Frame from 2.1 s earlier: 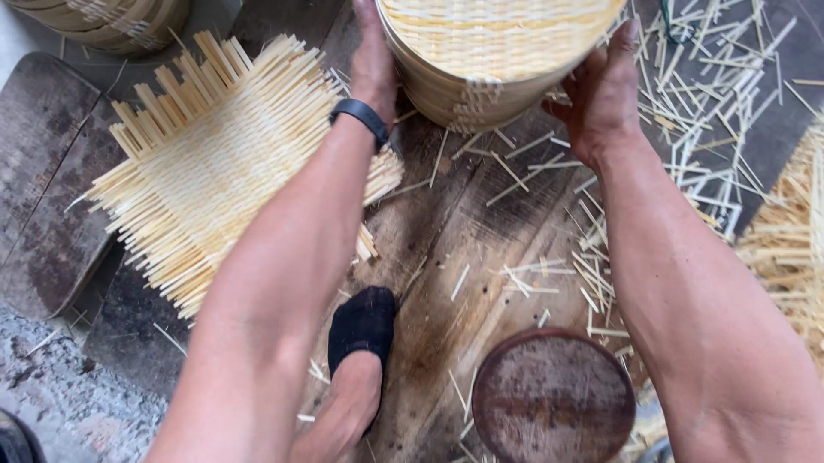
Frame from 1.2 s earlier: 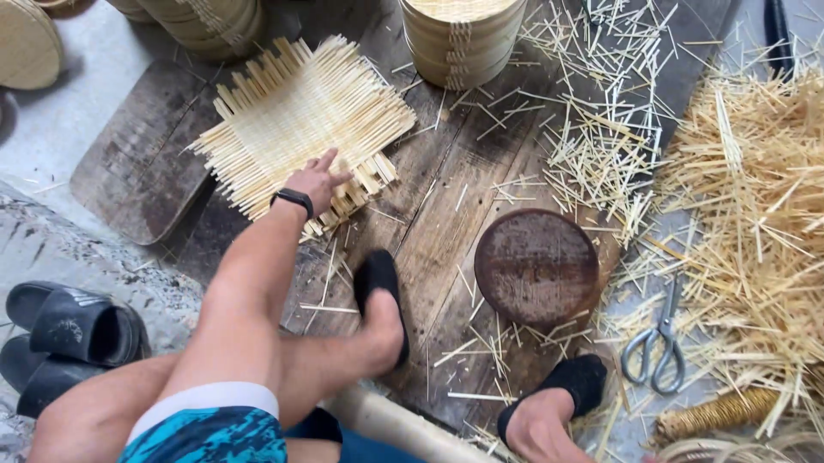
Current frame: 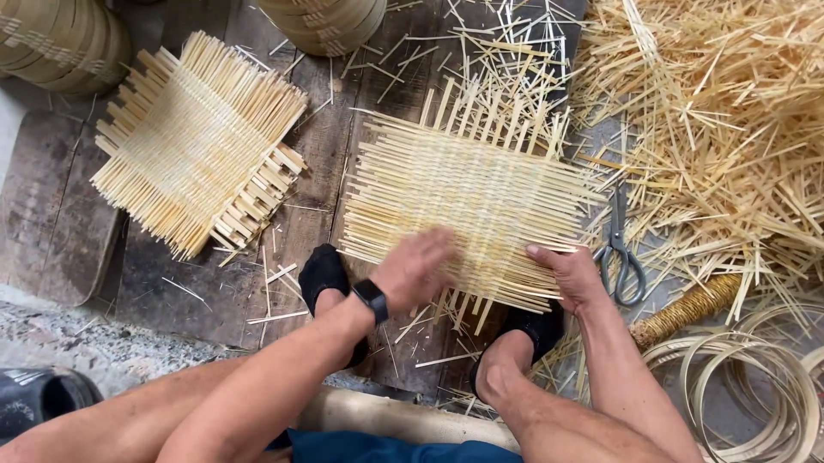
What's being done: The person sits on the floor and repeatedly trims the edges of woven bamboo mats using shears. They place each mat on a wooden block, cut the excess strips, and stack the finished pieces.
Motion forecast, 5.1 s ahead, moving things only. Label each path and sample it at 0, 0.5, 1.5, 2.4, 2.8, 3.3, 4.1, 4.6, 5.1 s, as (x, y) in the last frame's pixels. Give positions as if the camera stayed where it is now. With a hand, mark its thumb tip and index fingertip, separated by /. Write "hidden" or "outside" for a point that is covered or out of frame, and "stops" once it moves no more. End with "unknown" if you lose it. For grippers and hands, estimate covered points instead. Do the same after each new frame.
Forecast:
woven bamboo mat: (466, 206) (483, 213) (471, 210) (471, 210) (471, 210) (471, 210) (471, 210) (467, 196) (463, 206)
thin bamboo hoop: hidden hidden (668, 243) (520, 193) (477, 198) (469, 210) (479, 216) (475, 215) (465, 225)
left hand: (456, 298)/(464, 270) (443, 279)/(492, 247) (548, 156)/(585, 180) (434, 136)/(442, 161) (414, 159)/(416, 166) (410, 197)/(405, 191) (417, 204)/(413, 198) (476, 167)/(481, 146) (475, 165)/(473, 175)
right hand: (526, 254)/(530, 242) (584, 274)/(585, 264) (665, 381)/(674, 353) (641, 198)/(595, 213) (542, 207)/(545, 196) (531, 218)/(536, 208) (538, 223)/(542, 217) (424, 261)/(440, 213) (468, 189)/(478, 161)

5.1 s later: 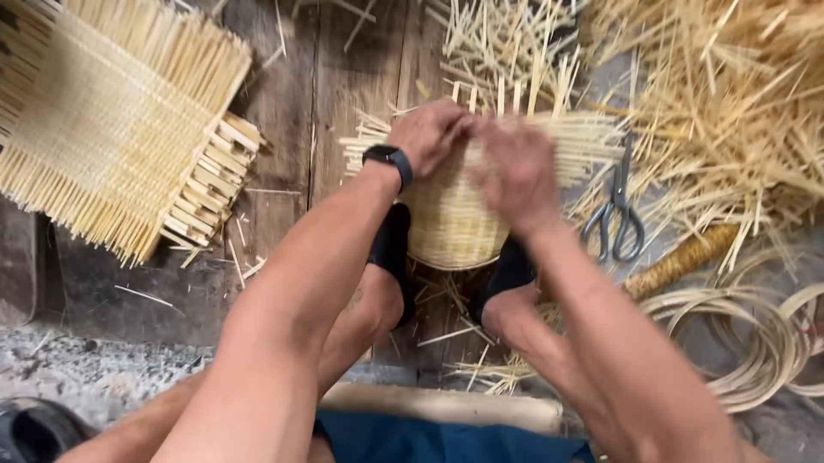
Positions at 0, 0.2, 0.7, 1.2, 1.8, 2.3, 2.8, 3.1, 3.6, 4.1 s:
round dark wooden block with knob: hidden hidden hidden (469, 182) (476, 192) (478, 187) (488, 192) (491, 196) (493, 213) (485, 195)
large grey metal shears: (617, 205) (617, 205) (617, 205) (611, 203) (669, 240) (623, 238) (560, 204) (570, 199) (564, 187) (556, 174)
woven bamboo mat: (461, 193) (461, 205) (471, 178) (490, 198) (499, 203) (497, 199) (508, 203) (514, 206) (518, 222) (510, 203)
thin bamboo hoop: (460, 202) (461, 208) (460, 168) hidden hidden hidden hidden hidden hidden hidden
left hand: (469, 122)/(466, 132) (479, 123)/(471, 138) (475, 153)/(452, 99) (412, 233)/(439, 218) (481, 228)/(498, 163) (465, 230)/(515, 179) (500, 229)/(493, 149) (494, 232)/(501, 151) (484, 231)/(526, 170) (506, 221)/(496, 149)
right hand: (465, 163)/(476, 127) (495, 133)/(493, 138) (679, 125)/(686, 148) (590, 245)/(620, 233) (619, 260)/(620, 256) (585, 251)/(594, 262) (555, 228)/(583, 221) (582, 211)/(596, 220) (566, 204)/(599, 195) (571, 197)/(597, 187)

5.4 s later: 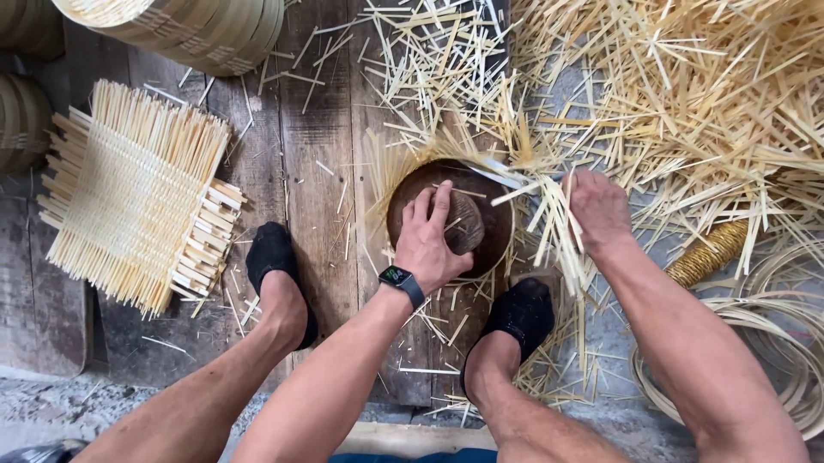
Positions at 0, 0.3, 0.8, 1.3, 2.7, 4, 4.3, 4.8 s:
round dark wooden block with knob: (449, 220) (449, 227) (448, 222) (441, 224) (437, 223) (455, 239) (457, 234) (467, 208)
large grey metal shears: (519, 181) (517, 184) (523, 183) (531, 190) (671, 245) (625, 181) stops
woven bamboo mat: (449, 220) (448, 227) (447, 221) (441, 224) (436, 223) (460, 235) (459, 235) (467, 209)
thin bamboo hoop: (449, 220) (448, 227) (447, 221) (441, 224) (436, 223) (460, 235) (459, 235) (467, 209)
left hand: (467, 255)/(441, 177) (451, 271)/(464, 190) (465, 258)/(462, 182) (452, 263)/(460, 186) (463, 264)/(422, 182) (458, 161)/(445, 158) (403, 216)/(397, 215) (423, 240)/(429, 242)
right hand: (571, 190)/(578, 187) (574, 186)/(578, 186) (563, 188)/(567, 190) (560, 202)/(573, 198) (659, 270)/(679, 287) (514, 221)/(518, 219) (514, 245)/(512, 246) (506, 242)/(503, 246)

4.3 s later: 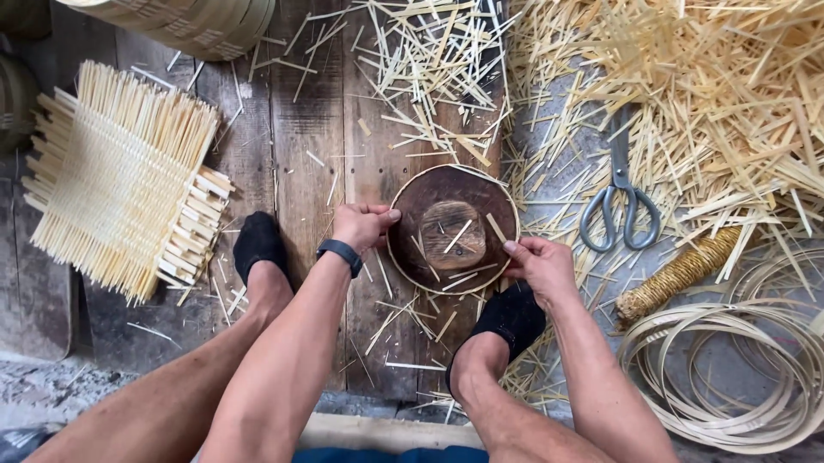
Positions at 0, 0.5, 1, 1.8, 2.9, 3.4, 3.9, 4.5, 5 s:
round dark wooden block with knob: (452, 230) (460, 205) (468, 238) (584, 219) (588, 228) (438, 229) (381, 207) (381, 207) hidden
woven bamboo mat: (452, 230) (460, 205) (452, 217) (403, 203) outside outside outside hidden hidden
woven bamboo mat: (125, 180) (125, 180) (125, 180) (125, 180) (125, 180) (125, 180) (126, 198) (108, 203) (393, 203)
thin bamboo hoop: (452, 230) (460, 205) (455, 220) (403, 203) outside outside outside hidden hidden
left hand: (398, 211)/(392, 210) (417, 235)/(423, 238) (437, 236)/(423, 223) (458, 254)/(445, 208) (124, 28)/(153, 49) (404, 210)/(398, 195) (199, 213)/(215, 192) (188, 197)/(197, 194) (422, 281)/(418, 245)
right hand: (507, 242)/(505, 243) (499, 239)/(496, 243) (454, 268)/(503, 214) (571, 221)/(628, 195) (585, 227)/(646, 196) (520, 209)/(488, 185) (515, 245)/(510, 251) (510, 215)/(498, 217) (499, 225)/(500, 212)

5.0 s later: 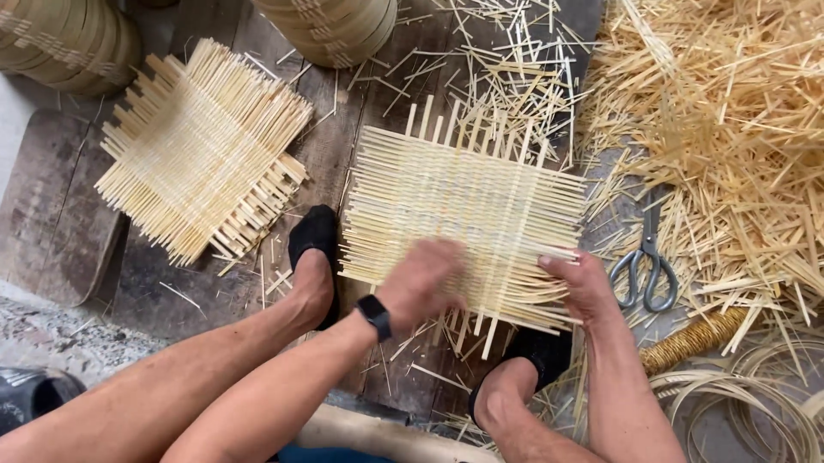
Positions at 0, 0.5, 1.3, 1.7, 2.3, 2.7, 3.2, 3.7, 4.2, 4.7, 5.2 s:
woven bamboo mat: (457, 221) (476, 232) (482, 214) (486, 225) stops
thin bamboo hoop: hidden hidden (748, 438) (664, 266) (562, 235) (534, 222) (512, 241) (483, 223) (485, 224) (486, 225) (480, 233)
left hand: (462, 300)/(464, 266) (434, 256)/(430, 218) (455, 291)/(492, 245) (558, 184)/(585, 215) (455, 174)/(452, 216) (423, 194)/(429, 232) (437, 179)/(444, 204) (424, 205)/(420, 193) (427, 212)/(419, 208) (425, 215)/(420, 212) (421, 221)/(414, 218)
right hand: (541, 264)/(541, 253) (557, 271)/(553, 258) (700, 414)/(704, 409) (648, 387)/(638, 366) (711, 264)/(654, 274) (658, 280)/(616, 305) (626, 224)/(599, 250) (549, 230)/(555, 221) (553, 228)/(555, 225) (557, 225)/(563, 224) (540, 232)/(549, 230)

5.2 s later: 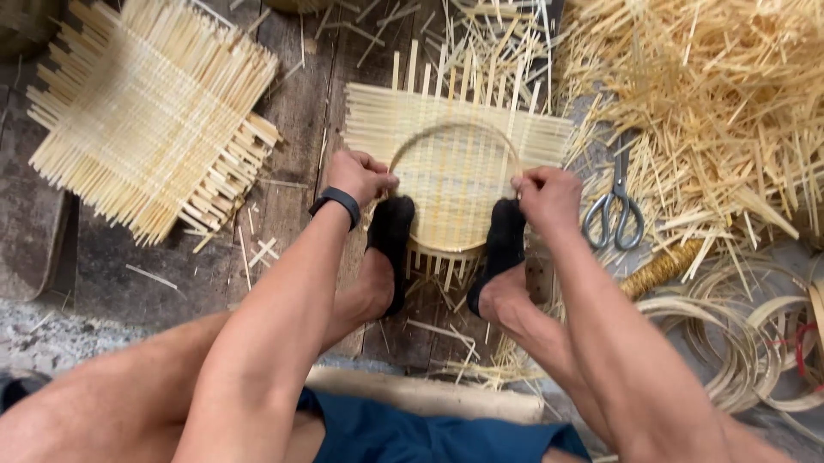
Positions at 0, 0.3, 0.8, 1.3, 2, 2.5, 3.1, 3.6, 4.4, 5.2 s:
round dark wooden block with knob: hidden hidden hidden hidden hidden (429, 229) (472, 200) (454, 203) (464, 208) (468, 212)
large grey metal shears: (617, 193) (617, 193) (617, 193) (617, 193) (617, 193) (603, 198) (596, 246) (517, 241) (546, 216) (534, 208)
woven bamboo mat: (455, 174) (475, 160) (473, 183) (458, 197) (468, 148) (438, 232) (481, 203) (461, 204) (471, 209) (475, 211)
thin bamboo hoop: (455, 186) (477, 175) (473, 191) (456, 203) (462, 150) hidden hidden hidden hidden hidden
left hand: (392, 178)/(384, 176) (473, 109)/(473, 94) (473, 110)/(465, 118) (451, 116)/(437, 138) (480, 116)/(451, 94) (369, 271)/(393, 258) (476, 240)/(493, 175) (468, 239)/(478, 173) (474, 243)/(487, 174) (492, 239)/(471, 176)
right hand: (515, 181)/(523, 178) (421, 233)/(434, 177) (492, 125)/(495, 119) (515, 129)/(500, 138) (715, 174)/(724, 173) (583, 239)/(613, 225) (576, 260)/(589, 271) (496, 256)/(497, 276) (551, 239)/(565, 233) (541, 224)/(563, 216)

